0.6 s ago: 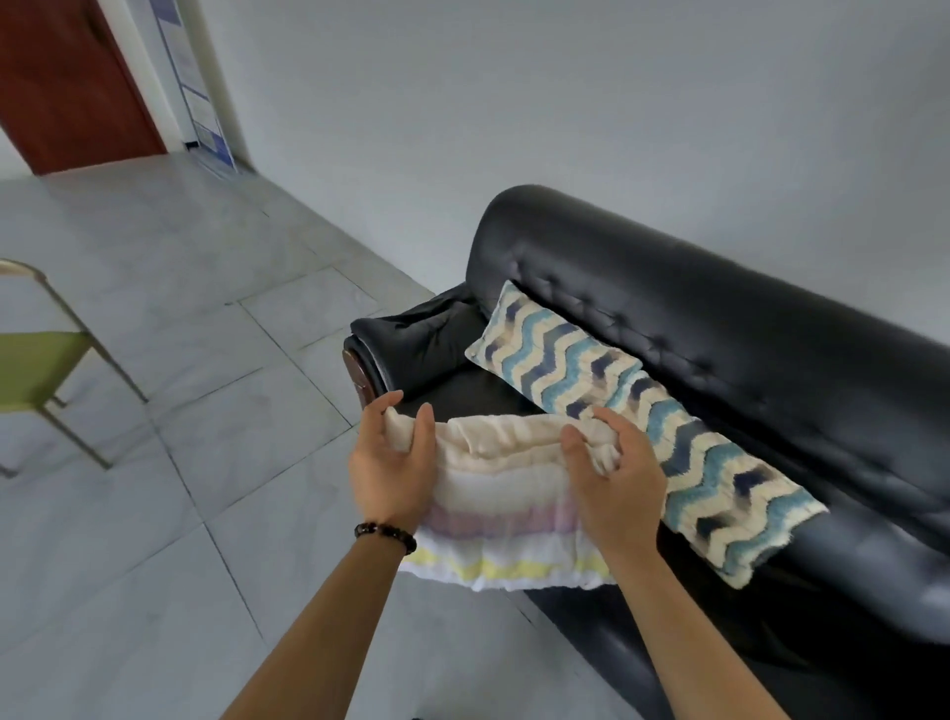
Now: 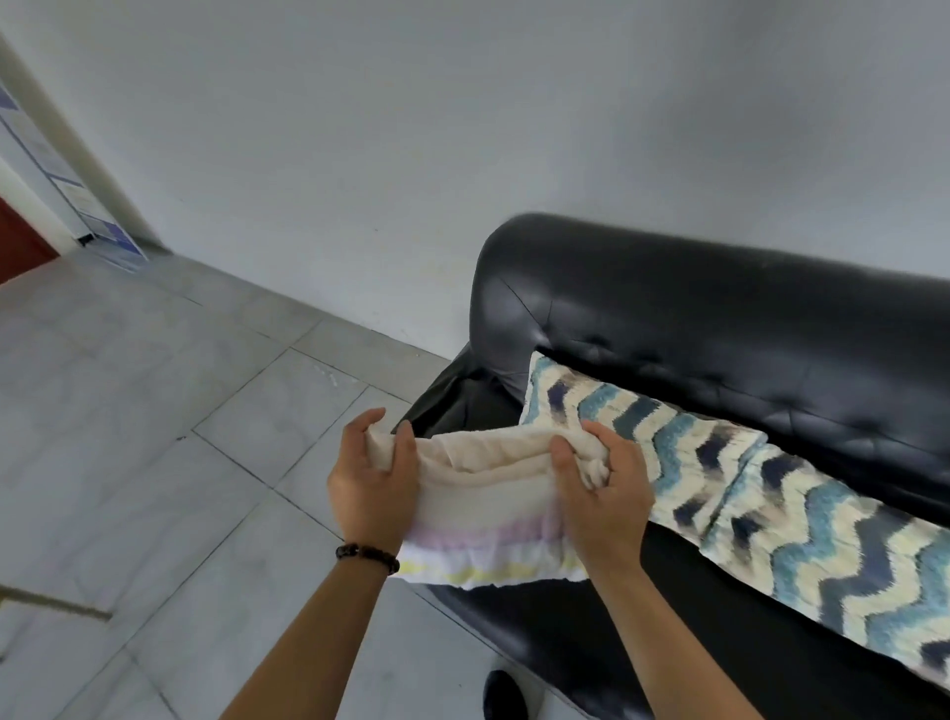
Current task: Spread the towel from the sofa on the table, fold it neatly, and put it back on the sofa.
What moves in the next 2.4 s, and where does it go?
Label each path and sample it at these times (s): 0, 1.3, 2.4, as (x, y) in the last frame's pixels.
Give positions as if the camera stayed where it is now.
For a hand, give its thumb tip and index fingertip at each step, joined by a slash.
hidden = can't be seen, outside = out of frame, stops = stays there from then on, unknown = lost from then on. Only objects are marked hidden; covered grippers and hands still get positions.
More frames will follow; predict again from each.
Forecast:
white towel with pastel stripes: (485, 508) (456, 388) (449, 388)
left hand: (401, 427)/(385, 417) (442, 369)/(426, 359) (427, 403)/(434, 389)
right hand: (558, 443)/(580, 424) (482, 398)/(513, 407) (461, 416)/(485, 410)

